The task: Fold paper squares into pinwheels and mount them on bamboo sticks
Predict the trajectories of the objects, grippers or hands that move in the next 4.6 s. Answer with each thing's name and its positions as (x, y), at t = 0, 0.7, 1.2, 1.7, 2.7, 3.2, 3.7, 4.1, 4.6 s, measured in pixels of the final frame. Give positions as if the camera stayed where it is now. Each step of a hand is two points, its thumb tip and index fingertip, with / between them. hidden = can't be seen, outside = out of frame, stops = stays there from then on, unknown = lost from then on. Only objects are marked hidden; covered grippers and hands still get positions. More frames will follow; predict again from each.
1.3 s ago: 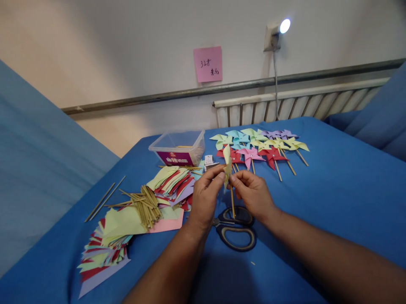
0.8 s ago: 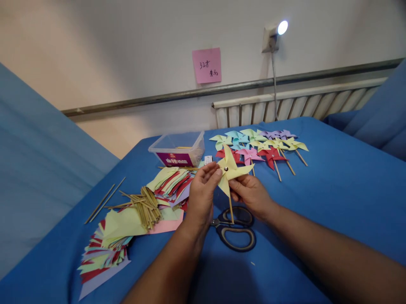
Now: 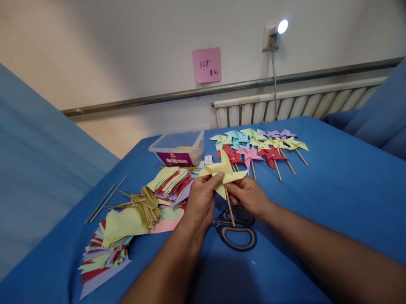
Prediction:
left hand: (225, 173)/(224, 168) (221, 171)/(210, 164) (227, 175)/(221, 170) (225, 176)/(222, 175) (221, 172)/(219, 177) (225, 176)/(221, 174) (226, 176)/(223, 173) (213, 170)/(220, 166) (220, 169)/(220, 168)
right hand: (222, 185)/(223, 191) (225, 182)/(227, 185) (225, 184)/(228, 188) (224, 186)/(228, 191) (222, 186)/(228, 190) (222, 185)/(227, 189) (227, 180)/(230, 185) (228, 178)/(229, 184) (225, 181)/(227, 188)

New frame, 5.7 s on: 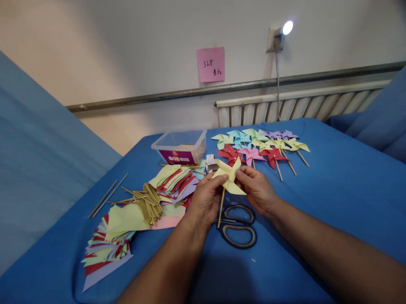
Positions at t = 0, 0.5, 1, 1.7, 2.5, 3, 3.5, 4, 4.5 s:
yellow paper pinwheel on a bamboo stick: (228, 177) (231, 176) (230, 178) (226, 173) (235, 173) (229, 173) (219, 173) (220, 168) (220, 167)
left hand: (231, 176)/(228, 171) (231, 178)/(229, 174) (232, 178)/(228, 175) (227, 175)/(223, 172) (232, 173)/(232, 175) (230, 172)/(226, 173) (222, 170)/(218, 169) stops
right hand: (236, 171)/(237, 175) (240, 166)/(241, 160) (234, 175)/(234, 164) (227, 180)/(231, 172) (236, 172)/(233, 169) (235, 171)/(232, 176) (224, 185)/(225, 182) (216, 197)/(222, 195) (216, 195)/(222, 195)

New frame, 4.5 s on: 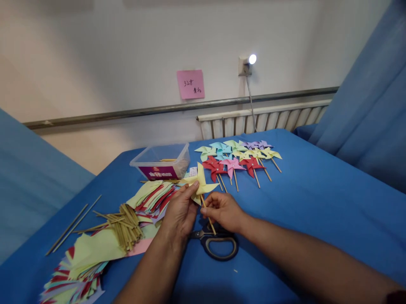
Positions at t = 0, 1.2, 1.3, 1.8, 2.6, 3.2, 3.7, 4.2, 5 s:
yellow paper pinwheel on a bamboo stick: (200, 183) (263, 161) (269, 161) (268, 160) (270, 162) stops
yellow paper square with diagonal slits: (144, 192) (144, 192) (144, 192) (144, 192) (144, 192) (144, 192) (147, 193) (150, 192) (160, 194)
left hand: (202, 183)/(199, 182) (210, 187)/(210, 184) (212, 189)/(212, 185) (216, 193)/(215, 189) (221, 198)/(220, 194) (206, 194)/(206, 192) (152, 201)/(145, 202) (150, 205)/(148, 210) (156, 201)/(155, 208)
right hand: (199, 211)/(205, 210) (265, 176)/(268, 183) (273, 174)/(276, 181) (274, 171)/(274, 177) (272, 169)/(276, 178) (214, 190)/(217, 199) (210, 199)/(215, 208) (209, 202)/(213, 210) (206, 204)/(211, 211)

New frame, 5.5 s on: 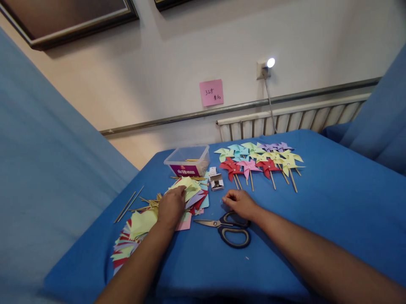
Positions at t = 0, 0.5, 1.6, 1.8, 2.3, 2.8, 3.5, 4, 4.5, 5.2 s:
yellow paper square with diagonal slits: (188, 187) (188, 187) (188, 188) (187, 188) (196, 173) (226, 179) (225, 178) (217, 179) (222, 180) (225, 182)
left hand: (184, 192)/(185, 193) (185, 192)/(183, 196) (185, 189)/(182, 196) (184, 191)/(183, 195) (188, 168)/(184, 170) (222, 177)/(220, 175) (224, 180)/(224, 175) (219, 179)/(219, 173) (226, 181)/(226, 175) (231, 185)/(229, 178)
right hand: (224, 199)/(227, 205) (223, 201)/(227, 206) (224, 203)/(225, 207) (224, 203)/(225, 207) (227, 187)/(227, 190) (234, 177)/(236, 183) (230, 183)/(233, 183) (234, 189)/(229, 178) (232, 187)/(232, 189) (234, 186)/(234, 189)

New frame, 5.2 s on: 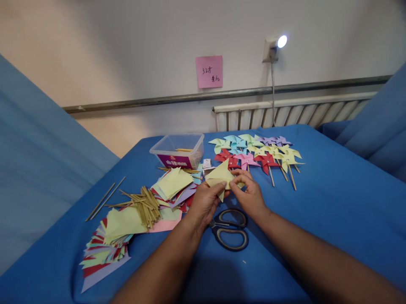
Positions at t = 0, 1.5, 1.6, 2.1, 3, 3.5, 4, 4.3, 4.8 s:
yellow paper square with diagonal slits: (223, 179) (228, 185) (228, 188) (231, 178) (229, 181) (216, 177) (222, 179) stops
left hand: (229, 183)/(226, 174) (228, 191)/(228, 189) (227, 194)/(227, 194) (228, 182)/(226, 178) (231, 184)/(229, 180) (218, 179)/(217, 172) (224, 183)/(224, 177) (227, 183)/(225, 177) (228, 184)/(226, 178)
right hand: (232, 184)/(232, 187) (231, 182)/(233, 170) (229, 188)/(230, 173) (233, 178)/(236, 171) (231, 181)/(235, 174) (233, 187)/(229, 175) (232, 184)/(233, 187) stops

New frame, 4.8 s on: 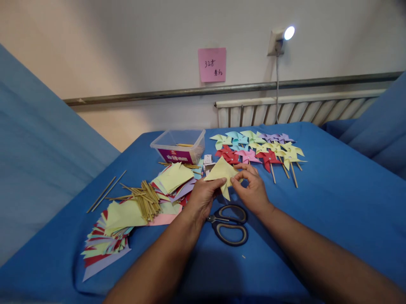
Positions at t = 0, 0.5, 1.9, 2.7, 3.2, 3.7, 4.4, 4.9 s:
yellow paper square with diagonal slits: (225, 176) (225, 176) (230, 176) (218, 173) (222, 174) (225, 177) (226, 177) (231, 185)
left hand: (229, 180)/(227, 173) (228, 181)/(227, 177) (231, 180)/(228, 176) (216, 175)/(216, 168) (223, 178)/(222, 172) (227, 179)/(225, 175) (227, 181)/(226, 180) (227, 188)/(226, 186)
right hand: (233, 179)/(235, 183) (232, 180)/(234, 183) (230, 176)/(232, 169) (226, 188)/(221, 182) (226, 183)/(228, 184) (227, 180)/(232, 184) (232, 176)/(236, 168) (227, 184)/(231, 174)

